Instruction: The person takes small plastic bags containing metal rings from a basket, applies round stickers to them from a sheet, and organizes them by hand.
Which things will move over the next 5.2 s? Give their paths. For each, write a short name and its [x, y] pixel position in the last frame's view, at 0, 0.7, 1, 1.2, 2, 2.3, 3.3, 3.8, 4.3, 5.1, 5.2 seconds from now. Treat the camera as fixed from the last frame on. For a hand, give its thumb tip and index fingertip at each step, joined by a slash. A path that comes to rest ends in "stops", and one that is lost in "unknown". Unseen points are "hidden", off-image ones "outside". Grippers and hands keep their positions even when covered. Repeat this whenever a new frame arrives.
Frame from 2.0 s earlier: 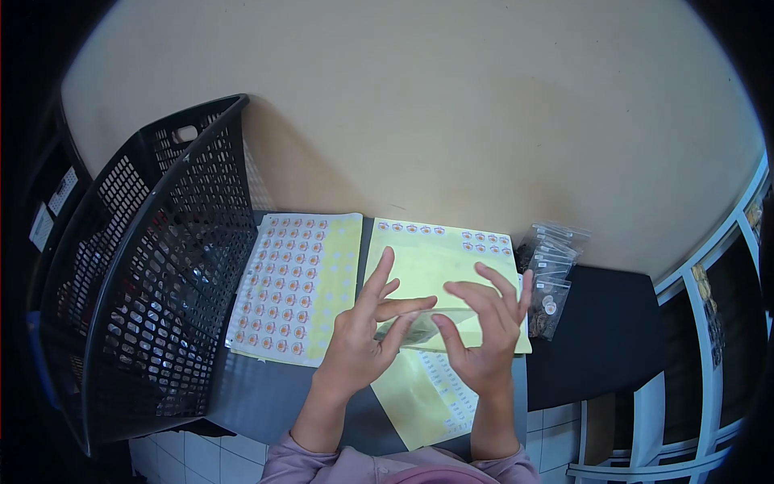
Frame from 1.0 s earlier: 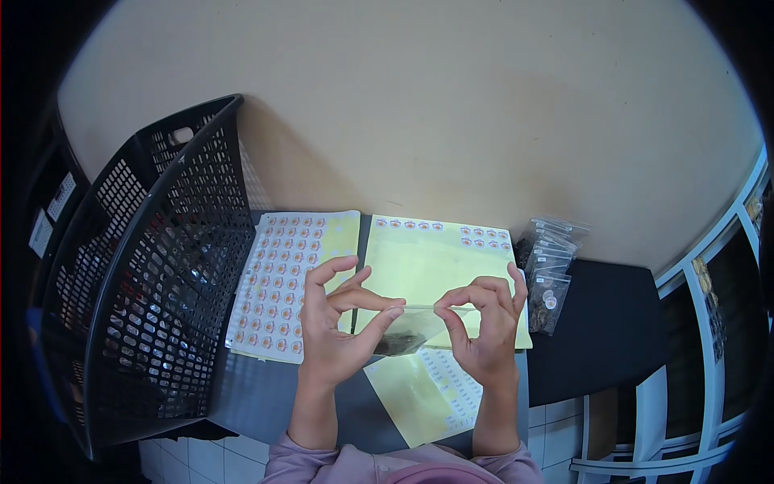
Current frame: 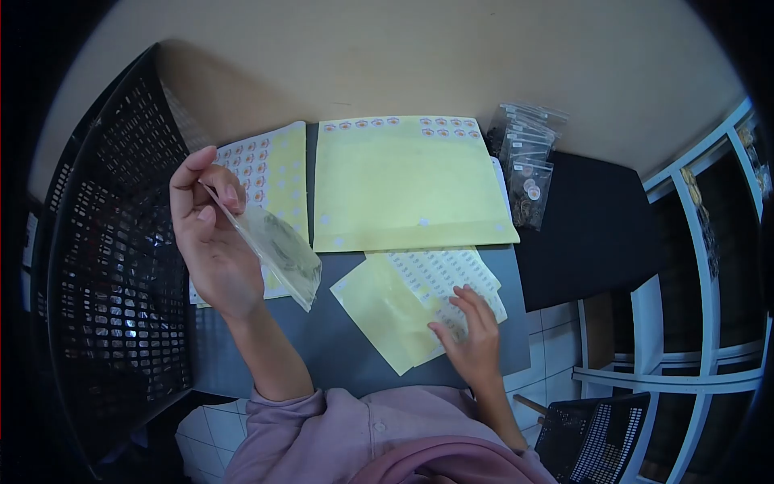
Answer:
clear zip bag of metal rings: [276, 248] [280, 244] [290, 240] [335, 226] [387, 203] [383, 170] [357, 264] [406, 203] [410, 181] [420, 176] [424, 170]
small white label sticker: hidden hidden hidden [441, 329] [429, 198] [366, 180] [546, 90] [494, 153] [388, 178] [399, 183] [373, 172]
left hand: [205, 210]/[211, 151] [223, 212]/[221, 146] [241, 210]/[234, 141] [283, 197]/[262, 131] [331, 198]/[341, 153] [339, 181]/[350, 144] [352, 187]/[407, 159] [356, 185]/[382, 138] [379, 199]/[390, 142] [394, 211]/[404, 152] [392, 213]/[402, 156]
right hand: [435, 325]/[455, 304] [435, 335]/[447, 321] [437, 334]/[444, 329] [440, 335]/[446, 333] [439, 195]/[533, 108] [382, 189]/[384, 182] [428, 194]/[546, 113] [486, 181]/[526, 148] [402, 182]/[401, 172] [407, 172]/[460, 147] [392, 183]/[453, 146]

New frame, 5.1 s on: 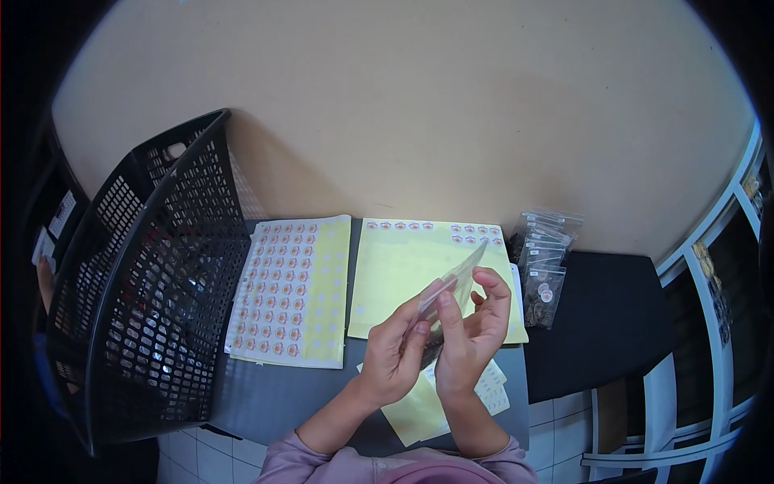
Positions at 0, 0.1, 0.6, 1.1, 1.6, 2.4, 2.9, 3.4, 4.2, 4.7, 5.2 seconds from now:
clear zip bag of metal rings: [445, 300] [449, 295] [375, 278] [326, 325] [373, 351] [373, 357] [368, 353] [362, 350] [361, 349] [361, 351] [385, 355]
small white label sticker: [429, 304] [412, 293] [334, 245] hidden hidden hidden hidden hidden hidden hidden hidden
left hand: [423, 323]/[435, 282] [422, 324]/[434, 283] [338, 268]/[341, 234] [308, 304]/[320, 292] [365, 327]/[377, 322] [367, 327]/[379, 321] [362, 326]/[378, 318] [359, 322]/[377, 317] [357, 321]/[378, 317] [357, 322]/[377, 317] [376, 333]/[384, 317]
right hand: [436, 297]/[475, 279] [425, 304]/[470, 279] [451, 302]/[492, 278] [431, 275]/[439, 266] [458, 251]/[471, 235] [456, 242]/[463, 228] [459, 238]/[461, 236] [459, 237]/[460, 237] [459, 242]/[458, 242] stops

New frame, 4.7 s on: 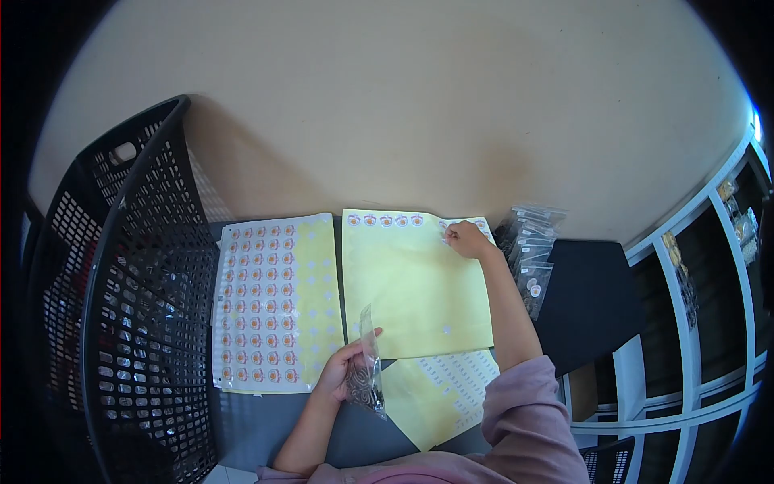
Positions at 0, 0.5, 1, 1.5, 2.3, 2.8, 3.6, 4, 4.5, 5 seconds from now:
clear zip bag of metal rings: [365, 368] [393, 370] [406, 370] stops
left hand: [363, 343]/[377, 331] [386, 354]/[388, 333] [448, 276]/[445, 249] [458, 276]/[450, 249] stops
right hand: [447, 239]/[448, 240] [448, 242]/[452, 239] [449, 233]/[452, 226] [446, 237]/[449, 225] [452, 242]/[448, 236] [448, 240]/[448, 238] [447, 236]/[447, 236] [449, 235]/[448, 235] stops

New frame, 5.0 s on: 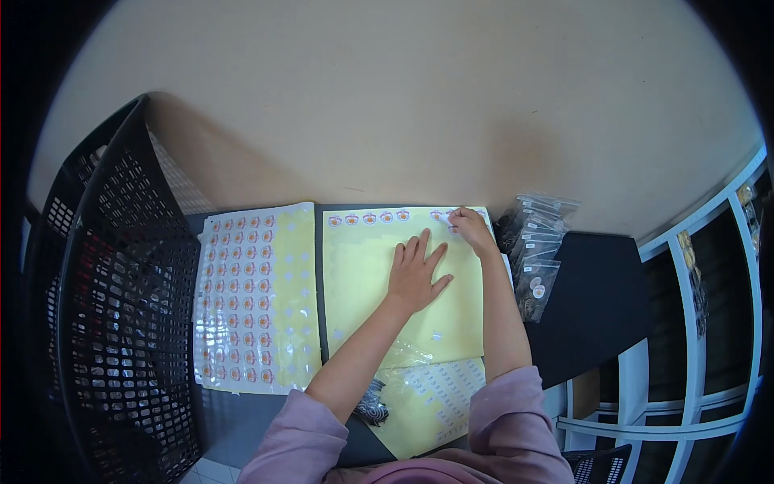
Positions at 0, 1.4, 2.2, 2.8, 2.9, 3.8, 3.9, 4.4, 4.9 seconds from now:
clear zip bag of metal rings: [386, 380] [368, 360] [372, 372] [372, 376] [371, 376] [387, 391] [389, 391] [405, 419] [552, 360]
small white label sticker: hidden [344, 322] [342, 339] [344, 343] [343, 342] [366, 351] [367, 351] [379, 390] hidden
round logo sticker: [452, 223] [400, 404] [367, 392] [364, 392] [365, 393] [387, 400] [391, 398] [409, 425] [547, 368]
left hand: [450, 276]/[443, 244] [359, 385]/[357, 368] [360, 403]/[362, 383] [359, 406]/[364, 382] [360, 406]/[366, 380] [375, 412]/[382, 380] [376, 411]/[383, 378] [402, 431]/[407, 418] [400, 420]/[387, 386]
right hand: [449, 219]/[449, 222] [414, 409]/[414, 407] [381, 399]/[377, 396] [381, 399]/[375, 394] [380, 401]/[374, 396] [387, 419]/[390, 398] [391, 417]/[398, 393] [412, 431]/[463, 390] [527, 393]/[545, 374]

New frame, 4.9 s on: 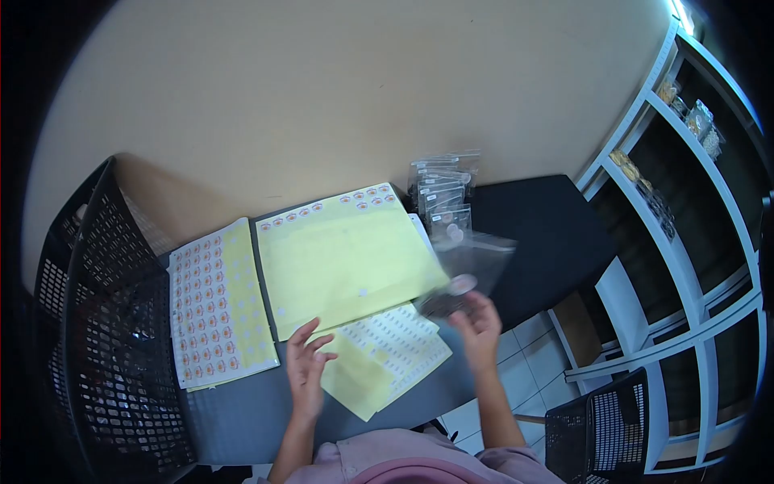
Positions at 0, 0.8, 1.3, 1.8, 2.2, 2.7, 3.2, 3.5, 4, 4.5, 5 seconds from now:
clear zip bag of metal rings: [464, 276] [473, 185] [468, 179] hidden hidden hidden hidden hidden hidden hidden hidden
clear zip bag of metal rings: hidden hidden hidden hidden hidden hidden [131, 422] hidden [58, 295] [276, 363] [260, 363]
round logo sticker: [462, 284] [472, 187] [466, 181] hidden hidden hidden hidden hidden hidden hidden hidden
left hand: [323, 352]/[307, 324] [306, 407]/[294, 398] [308, 409]/[293, 395] [301, 424]/[299, 414] outside outside outside outside [236, 476]/[224, 453] [296, 388]/[278, 359] [273, 373]/[244, 343]
right hand: [453, 314]/[465, 292] [473, 203]/[475, 194] [470, 198]/[484, 192] [477, 100]/[476, 90] unknown

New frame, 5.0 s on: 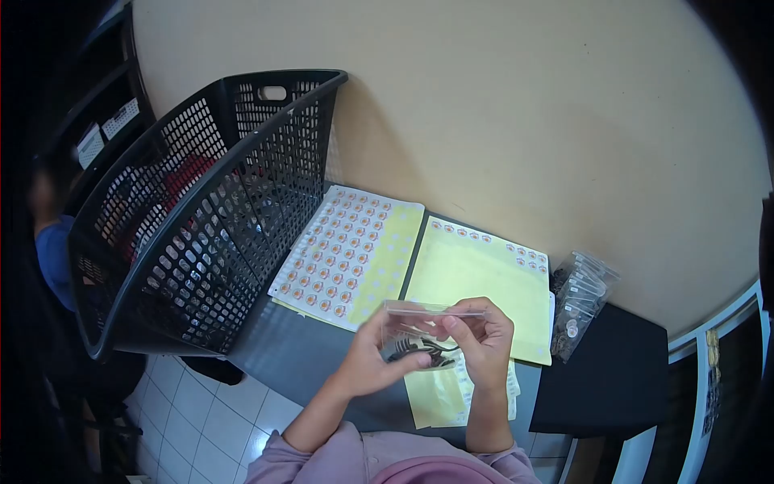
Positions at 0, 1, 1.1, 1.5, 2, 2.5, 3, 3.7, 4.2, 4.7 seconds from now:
clear zip bag of metal rings: [428, 338] [445, 326] [445, 322] [445, 316] [457, 311] [453, 308] [424, 347] [433, 411] [413, 372] [416, 377]
left hand: [429, 351]/[421, 314] [450, 318]/[434, 284] [447, 313]/[426, 278] [442, 305]/[414, 268] [431, 297]/[413, 250] [420, 294]/[397, 247] [422, 337]/[404, 284] [428, 408]/[426, 377] [440, 348]/[430, 359] [442, 352]/[432, 364]
right hand: [447, 321]/[448, 313] [455, 318]/[462, 313] [458, 315]/[464, 310] [468, 306]/[466, 299] [484, 297]/[478, 291] [483, 301]/[487, 296] [437, 344]/[450, 344] [448, 429]/[464, 428] [474, 408]/[498, 395] [456, 414]/[478, 403]

